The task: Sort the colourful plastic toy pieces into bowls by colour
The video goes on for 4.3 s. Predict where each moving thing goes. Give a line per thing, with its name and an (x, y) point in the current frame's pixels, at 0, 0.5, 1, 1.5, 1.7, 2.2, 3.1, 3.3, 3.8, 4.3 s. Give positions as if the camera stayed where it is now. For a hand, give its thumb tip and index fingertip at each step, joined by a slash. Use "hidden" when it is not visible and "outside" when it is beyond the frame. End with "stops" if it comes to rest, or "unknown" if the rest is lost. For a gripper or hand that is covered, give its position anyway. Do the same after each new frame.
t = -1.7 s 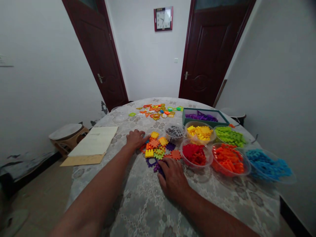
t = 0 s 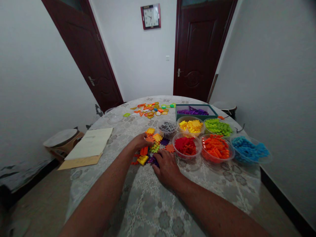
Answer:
orange gear tile: (150, 140) (150, 141) (152, 141) (136, 140) (137, 142) (145, 147) stops
green gear tile: (155, 148) (157, 147) (159, 142) (144, 135) (144, 137) (154, 140) (195, 118) hidden hidden hidden
green gear tile: hidden hidden hidden (145, 140) (146, 141) (155, 147) (157, 146) (157, 147) (157, 146) (181, 126)
grey toothed frame: hidden hidden hidden (137, 134) (137, 136) (146, 141) (148, 141) stops
left hand: (153, 145)/(149, 139) (154, 147)/(152, 145) (156, 147)/(155, 143) (140, 142)/(138, 140) (140, 144)/(139, 141) (145, 150)/(149, 142) (148, 149)/(149, 142) stops
right hand: (154, 165)/(154, 156) (154, 165)/(153, 156) (154, 165)/(153, 156) (157, 159)/(156, 154) (155, 163)/(155, 155) (156, 149)/(158, 138) (200, 119)/(201, 115) (185, 126)/(183, 123) (159, 144)/(156, 142) (185, 125)/(183, 124)

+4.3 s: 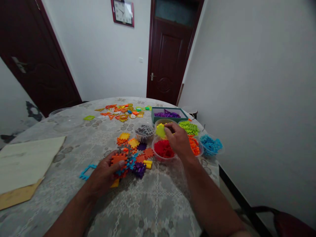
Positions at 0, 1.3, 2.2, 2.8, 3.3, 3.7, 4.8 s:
orange gear tile: (118, 159) (120, 165) (114, 159) (115, 159) (119, 156) (119, 150) (143, 163)
green gear tile: (161, 130) (187, 126) (187, 126) (187, 126) (187, 126) (187, 126) hidden
blue toothed openwork piece: (132, 162) (134, 168) (130, 159) (190, 138) (209, 142) (210, 143) hidden
red lattice tile: hidden hidden hidden (125, 167) (125, 164) (124, 160) (151, 173)
blue gear tile: hidden hidden hidden (125, 159) (126, 157) (126, 151) (153, 162)
left hand: (128, 161)/(125, 152) (128, 169)/(132, 157) (123, 161)/(125, 151) (124, 160)/(124, 148) (126, 159)/(123, 145) (125, 156)/(122, 141) (150, 162)/(145, 153)
right hand: (166, 129)/(163, 128) (138, 153)/(134, 150) (132, 153)/(130, 151) (197, 134)/(194, 131) (216, 140)/(213, 139) (217, 146)/(214, 145) (155, 172)/(153, 159)

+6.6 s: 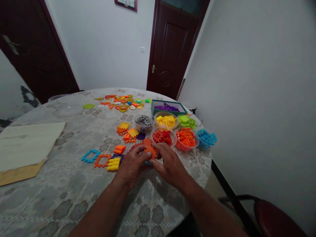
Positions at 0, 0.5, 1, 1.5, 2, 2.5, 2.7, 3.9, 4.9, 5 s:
orange gear tile: (151, 152) (176, 135) (183, 132) stops
blue gear tile: (149, 163) (149, 154) (151, 152) (160, 158) (194, 135) (207, 130) (201, 134) hidden hidden hidden
small yellow ribbed piece: (147, 151) (147, 151) (147, 151) (147, 151) (147, 151) (147, 151) (147, 151) hidden (133, 154) (132, 154)
purple toothed piece: (138, 156) (138, 156) (138, 156) (138, 156) (138, 156) (138, 156) (138, 156) (130, 157) (127, 152) (126, 153)
orange square toothed frame: (103, 161) (103, 161) (103, 161) (103, 161) (103, 161) (103, 161) (103, 161) hidden (106, 180) (105, 181)
left hand: (154, 152)/(149, 148) (150, 149)/(147, 148) (151, 152)/(148, 146) (158, 155)/(155, 150) (154, 150)/(149, 148) (150, 147)/(146, 146) (145, 144)/(140, 143) (120, 171)/(118, 146) (131, 161)/(130, 143) (130, 161)/(130, 143)
right hand: (152, 161)/(150, 145) (177, 140)/(180, 130) (189, 133)/(186, 130) (165, 157)/(162, 151) (200, 137)/(199, 133) (212, 129)/(210, 126) (208, 130)/(205, 129) (133, 162)/(134, 154) (132, 158)/(129, 150) (133, 158)/(130, 151)

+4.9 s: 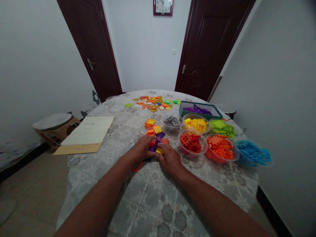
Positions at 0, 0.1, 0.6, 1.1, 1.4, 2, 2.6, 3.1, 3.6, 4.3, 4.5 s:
small yellow ribbed piece: (159, 151) (159, 150) (159, 150) (159, 147) (159, 145) (159, 141) (159, 145) (194, 117) hidden hidden hidden
large yellow ribbed piece: hidden hidden hidden hidden (145, 154) (141, 151) (136, 148) stops
orange ribbed piece: (153, 143) (153, 143) (154, 143) (154, 140) (151, 139) (145, 138) (139, 136) stops
purple toothed piece: (155, 147) (154, 148) (153, 147) (152, 144) (151, 142) (153, 136) (147, 131) (149, 133) (149, 136) (155, 134) (171, 126)
purple toothed piece: hidden hidden hidden hidden hidden hidden (155, 133) (156, 135) (147, 139) (146, 136) (149, 133)
left hand: (158, 156)/(158, 140) (157, 156)/(158, 140) (155, 151)/(158, 140) (156, 149)/(159, 137) (156, 147)/(159, 135) (152, 141)/(151, 134) (147, 139)/(148, 132) (149, 142)/(150, 133) (149, 145)/(152, 135) (147, 141)/(149, 134) (148, 139)/(149, 134)
right hand: (159, 154)/(157, 146) (159, 154)/(157, 147) (158, 153)/(156, 148) (156, 150)/(155, 148) (155, 148)/(153, 144) (159, 144)/(157, 137) (160, 146)/(157, 141) (195, 119)/(193, 114) (158, 138)/(155, 130) (160, 136)/(156, 133) (174, 127)/(171, 126)

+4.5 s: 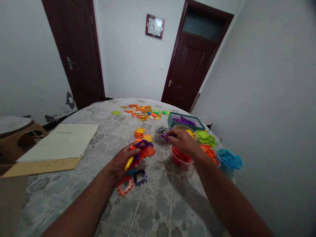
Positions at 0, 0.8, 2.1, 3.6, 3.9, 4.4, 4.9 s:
purple toothed piece: (144, 144) (144, 146) (189, 116) hidden hidden hidden hidden
orange gear tile: (143, 153) (144, 155) (143, 152) (150, 150) (155, 146) (188, 144) (214, 149)
red toothed piece: hidden hidden (140, 156) (145, 153) (145, 153) (144, 150) (145, 150)
right hand: (169, 138)/(165, 137) (149, 145)/(144, 142) (189, 118)/(189, 115) (154, 154)/(152, 153) (158, 148)/(156, 149) (193, 140)/(191, 141) (217, 146)/(215, 146)

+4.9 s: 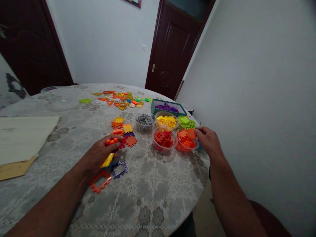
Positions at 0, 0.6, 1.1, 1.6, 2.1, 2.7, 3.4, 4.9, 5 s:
large yellow ribbed piece: (108, 161) (108, 161) (108, 161) (110, 162) (108, 168) (107, 168) (105, 165) (106, 160) (106, 160)
orange ribbed piece: (112, 141) (112, 141) (113, 142) (115, 142) (116, 146) (117, 147) (118, 147) (186, 140) (183, 141)
orange gear tile: (192, 134) (202, 135) (185, 135) stops
red toothed piece: (122, 142) (123, 143) (123, 143) (125, 143) (128, 148) (154, 140) (164, 137) stops
purple ribbed piece: hidden hidden hidden hidden (118, 162) (116, 161) (114, 155) (113, 150) (113, 150)
left hand: (123, 144)/(122, 139) (124, 144)/(123, 140) (124, 144)/(122, 140) (125, 146)/(123, 141) (126, 150)/(127, 146) (127, 152)/(127, 149) (116, 139)/(127, 149) (120, 139)/(122, 141) (119, 138)/(122, 141)
right hand: (196, 130)/(194, 131) (206, 132)/(201, 131) (202, 140)/(196, 140) (194, 137)/(188, 133) (135, 157)/(128, 153) (160, 144)/(155, 140) (147, 147)/(141, 143) (191, 140)/(188, 139) (188, 140)/(186, 139)

